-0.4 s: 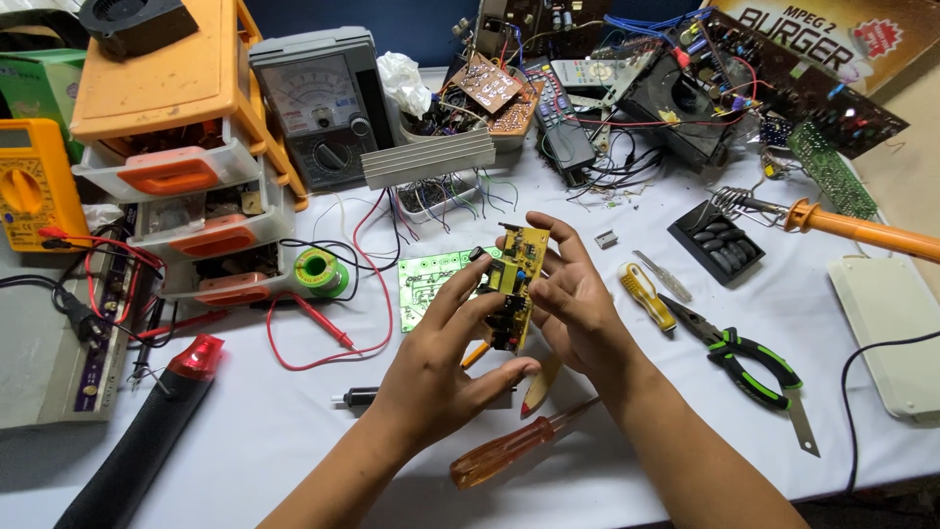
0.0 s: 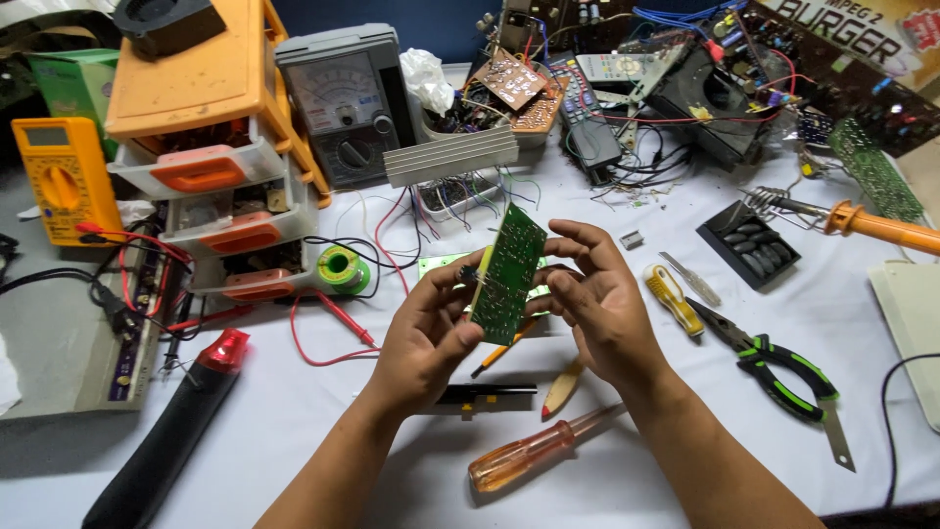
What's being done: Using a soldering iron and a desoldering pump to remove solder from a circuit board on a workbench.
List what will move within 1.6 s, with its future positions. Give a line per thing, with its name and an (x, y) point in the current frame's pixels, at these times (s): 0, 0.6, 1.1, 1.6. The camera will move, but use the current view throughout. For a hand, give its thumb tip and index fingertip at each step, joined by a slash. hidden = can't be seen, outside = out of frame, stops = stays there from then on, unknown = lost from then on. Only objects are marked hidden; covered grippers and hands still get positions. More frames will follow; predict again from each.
green and yellow circuit board: (505, 276) (484, 283) (473, 295) (475, 315)
left hand: (484, 329)/(483, 279) (406, 281)/(453, 258) (409, 314)/(450, 277) (466, 375)/(461, 319)
right hand: (553, 276)/(554, 223) (535, 292)/(539, 241) (510, 302)/(520, 249) (513, 302)/(520, 263)

